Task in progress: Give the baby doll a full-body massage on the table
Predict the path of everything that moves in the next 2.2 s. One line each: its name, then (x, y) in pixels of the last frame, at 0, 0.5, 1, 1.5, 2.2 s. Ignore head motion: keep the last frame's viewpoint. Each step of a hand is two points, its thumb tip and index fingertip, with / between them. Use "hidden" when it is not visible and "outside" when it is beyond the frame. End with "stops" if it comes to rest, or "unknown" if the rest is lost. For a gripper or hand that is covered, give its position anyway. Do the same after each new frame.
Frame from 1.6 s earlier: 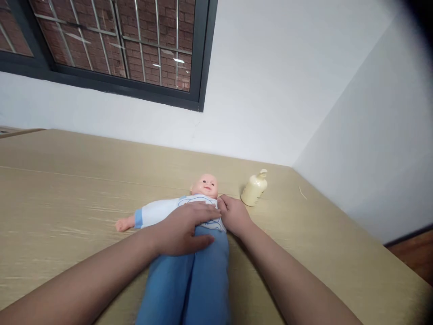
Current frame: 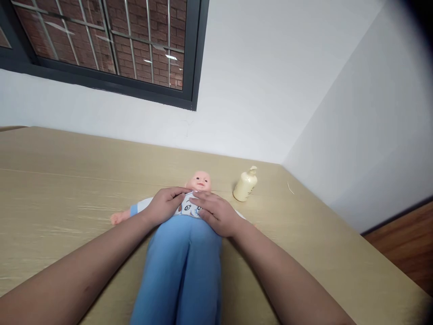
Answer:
baby doll in blue and white outfit: (191, 229) (195, 235) (194, 238) (192, 229) (191, 228)
left hand: (185, 195)/(193, 193) (201, 219)/(206, 225) (204, 223)/(215, 214) (190, 196)/(194, 192) (189, 195)/(194, 192)
right hand: (199, 213)/(189, 202) (214, 194)/(214, 204) (213, 194)/(212, 204) (213, 196)/(208, 196) (196, 214)/(194, 194)

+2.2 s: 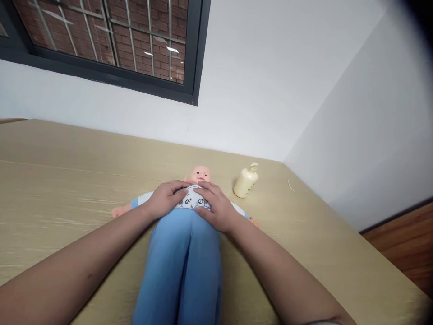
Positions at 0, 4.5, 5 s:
left hand: (189, 190)/(194, 187) (140, 200)/(134, 201) (138, 203)/(138, 196)
right hand: (195, 209)/(194, 190) (253, 203)/(253, 209) (250, 210)/(251, 208)

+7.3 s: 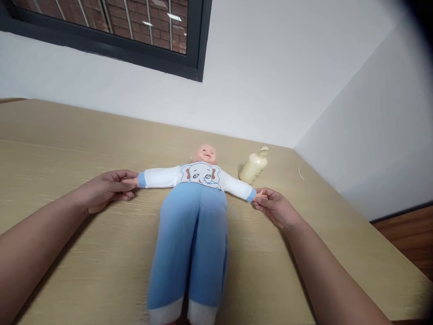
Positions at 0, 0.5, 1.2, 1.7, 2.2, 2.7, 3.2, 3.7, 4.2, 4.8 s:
right hand: (257, 197)/(257, 196) (258, 192)/(252, 195) (257, 192)/(254, 196) (253, 201)/(256, 199) (257, 198)/(254, 194) (254, 198)/(255, 197) (242, 191)/(246, 173) (212, 206)/(219, 174) (234, 181)/(237, 174) (237, 178)/(237, 174)

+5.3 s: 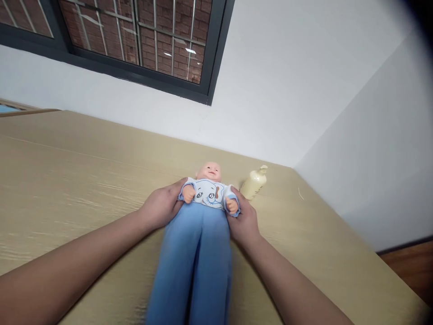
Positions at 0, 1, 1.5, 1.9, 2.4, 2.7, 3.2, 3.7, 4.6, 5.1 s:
baby doll in blue and white outfit: (202, 218) (198, 214) (198, 210) (198, 213) (200, 215) (196, 214) (196, 209) (198, 212) (197, 215) (197, 206)
left hand: (185, 198)/(192, 186) (171, 179)/(173, 178) (168, 176)/(172, 174) (183, 189)/(184, 180) (186, 195)/(191, 181) (169, 181)/(170, 174) (163, 185)/(165, 176) (181, 190)/(179, 178) (174, 179)/(173, 176) (162, 175)/(166, 175)

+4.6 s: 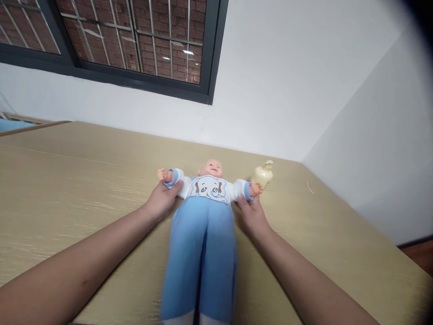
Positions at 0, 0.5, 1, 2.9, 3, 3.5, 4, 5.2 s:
baby doll in blue and white outfit: (206, 214) (205, 205) (207, 211) (206, 216) stops
left hand: (181, 179)/(180, 177) (169, 177)/(173, 177) (194, 197)/(188, 173) (186, 185)/(184, 180) (198, 202)/(199, 181) (200, 209)/(201, 183) (152, 163)/(170, 170) unknown

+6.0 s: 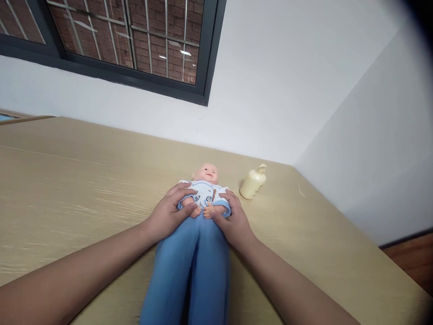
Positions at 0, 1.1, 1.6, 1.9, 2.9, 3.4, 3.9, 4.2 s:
baby doll in blue and white outfit: (198, 223) (199, 221) (198, 227) (197, 233) (196, 243) (198, 232) (198, 220) (198, 219)
left hand: (195, 204)/(197, 194) (192, 196)/(183, 183) (196, 204)/(183, 180) (197, 214)/(186, 180) (199, 234)/(201, 189) (196, 214)/(196, 183) (168, 180)/(176, 190) (153, 167)/(174, 179)
right hand: (212, 212)/(219, 196) (224, 200)/(227, 188) (215, 211)/(226, 188) (213, 218)/(229, 186) (206, 237)/(220, 189) (218, 215)/(224, 187) (242, 196)/(229, 189) (256, 190)/(242, 189)

